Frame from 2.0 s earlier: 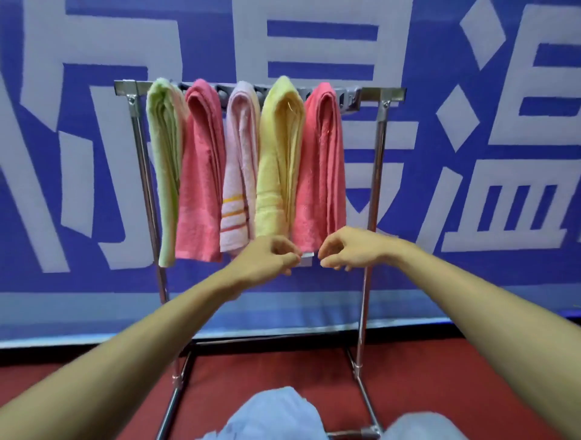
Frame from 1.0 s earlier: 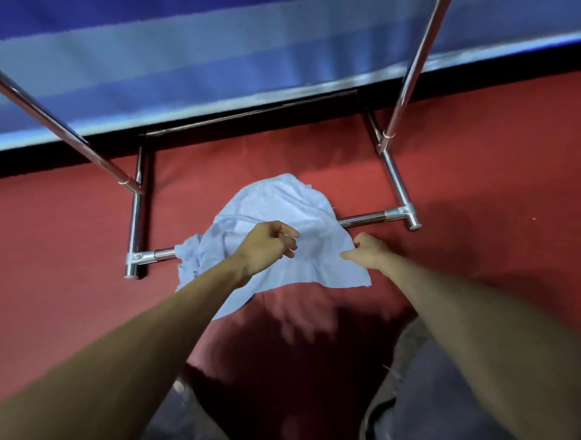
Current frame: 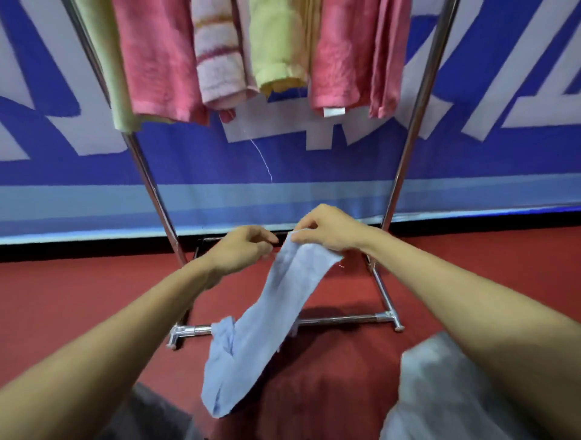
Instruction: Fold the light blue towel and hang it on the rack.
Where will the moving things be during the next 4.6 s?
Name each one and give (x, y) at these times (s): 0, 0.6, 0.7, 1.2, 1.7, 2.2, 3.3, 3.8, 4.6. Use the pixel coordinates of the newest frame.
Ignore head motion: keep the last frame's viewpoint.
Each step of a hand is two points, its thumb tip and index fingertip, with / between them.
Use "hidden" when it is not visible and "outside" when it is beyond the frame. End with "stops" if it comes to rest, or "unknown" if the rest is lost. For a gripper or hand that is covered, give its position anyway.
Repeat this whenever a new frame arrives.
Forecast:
light blue towel: (261, 325) (266, 304) (267, 312) (288, 325) (298, 318) (314, 305) (247, 313) (260, 322) (261, 326)
left hand: (269, 247)/(278, 245) (281, 252)/(293, 248) (283, 248)/(287, 249) (296, 254)/(282, 255) (292, 228)/(289, 235) (268, 258)/(256, 268) (254, 226)/(256, 231) (260, 229)/(269, 232) (265, 241)/(259, 217)
right hand: (292, 237)/(294, 241) (282, 227)/(276, 226) (288, 222)/(282, 217) (297, 227)/(301, 227) (306, 193)/(310, 201) (337, 179)/(331, 191) (296, 217)/(292, 216) (273, 238)/(280, 220) (298, 226)/(289, 217)

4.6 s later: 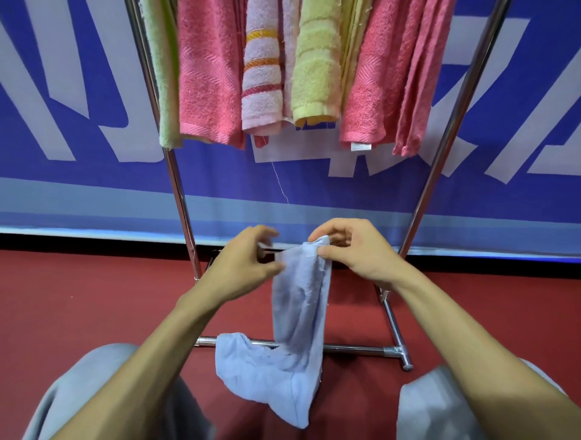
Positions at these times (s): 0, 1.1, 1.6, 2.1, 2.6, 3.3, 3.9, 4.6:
light blue towel: (292, 345) (283, 340) (297, 336) (291, 322) (294, 295) (323, 129) (313, 219) (310, 303)
left hand: (284, 262)/(281, 238) (303, 247)/(302, 254) (286, 258)/(252, 264) (267, 221)/(261, 230) (261, 170)/(266, 172) outside outside (276, 225)/(277, 241)
right hand: (317, 252)/(310, 242) (314, 266)/(317, 259) (336, 229)/(339, 230) (346, 224)/(353, 221) (367, 178)/(369, 181) outside outside (349, 229)/(347, 225)

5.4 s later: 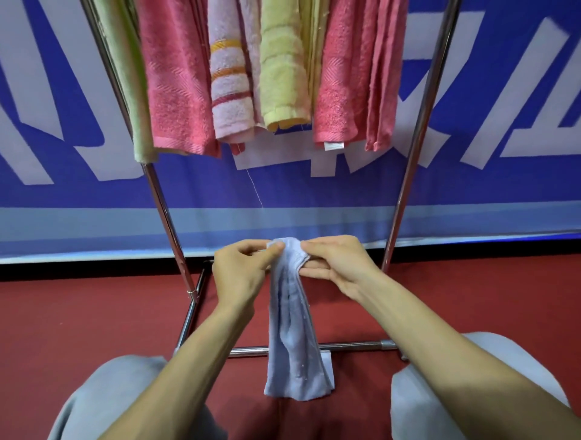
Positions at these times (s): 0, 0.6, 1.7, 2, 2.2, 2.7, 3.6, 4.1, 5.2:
light blue towel: (294, 327) (300, 334) (303, 317) (297, 308) (299, 296) (313, 194) (312, 263) (297, 301) (315, 308)
left hand: (282, 243)/(278, 248) (271, 241)/(305, 257) (290, 235)/(293, 252) (288, 220)/(283, 222) (283, 173)/(276, 185) outside (260, 101)/(268, 109) (252, 216)/(259, 220) (302, 264)/(310, 265)
right hand: (300, 248)/(299, 249) (294, 258)/(294, 258) (317, 239)/(319, 232) (316, 212)/(316, 205) (312, 164)/(314, 157) outside (325, 149)/(309, 171) (304, 261)/(305, 261) (338, 219)/(333, 218)

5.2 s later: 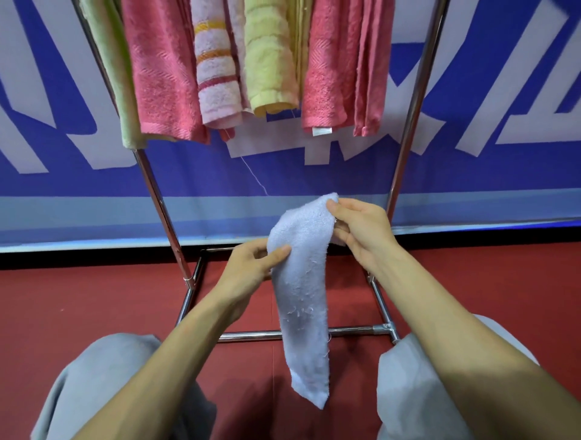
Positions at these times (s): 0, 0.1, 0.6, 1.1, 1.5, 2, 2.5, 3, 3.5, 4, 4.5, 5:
light blue towel: (302, 290) (301, 287) (271, 301) (269, 286) (298, 267) (296, 300) (270, 290) (286, 284) (293, 293) (290, 291) (315, 269) (378, 140)
left hand: (289, 247)/(297, 249) (288, 241)/(299, 241) (240, 220)/(249, 226) (225, 225)/(225, 229) (277, 226)/(295, 238) (290, 232)/(298, 235) (254, 217)/(260, 228) (271, 234)/(276, 227) (279, 233)/(292, 223) (274, 236)/(280, 252) (321, 181)/(324, 194) outside
right hand: (325, 204)/(322, 203) (326, 205)/(320, 208) (287, 224)/(268, 254) (278, 248)/(282, 247) (303, 205)/(303, 205) (327, 212)/(317, 223) (291, 223)/(279, 232) (295, 220)/(290, 208) (301, 239)/(294, 244) (303, 225)/(304, 216) (352, 190)/(349, 188) (410, 16)/(380, 42)

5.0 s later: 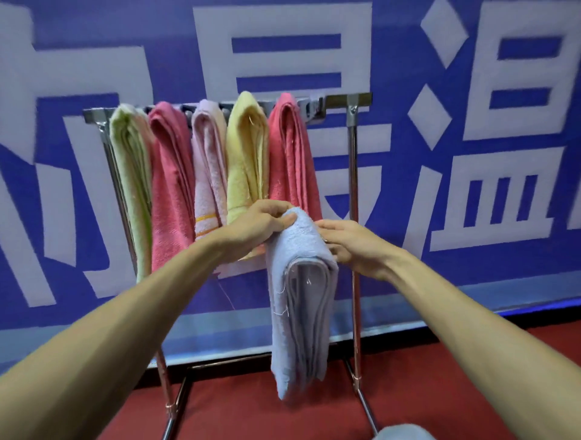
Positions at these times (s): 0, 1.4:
light blue towel: (300, 295) (329, 175)
left hand: (298, 216)/(298, 229) (308, 92)/(306, 94)
right hand: (307, 231)/(297, 238) (332, 106)/(337, 106)

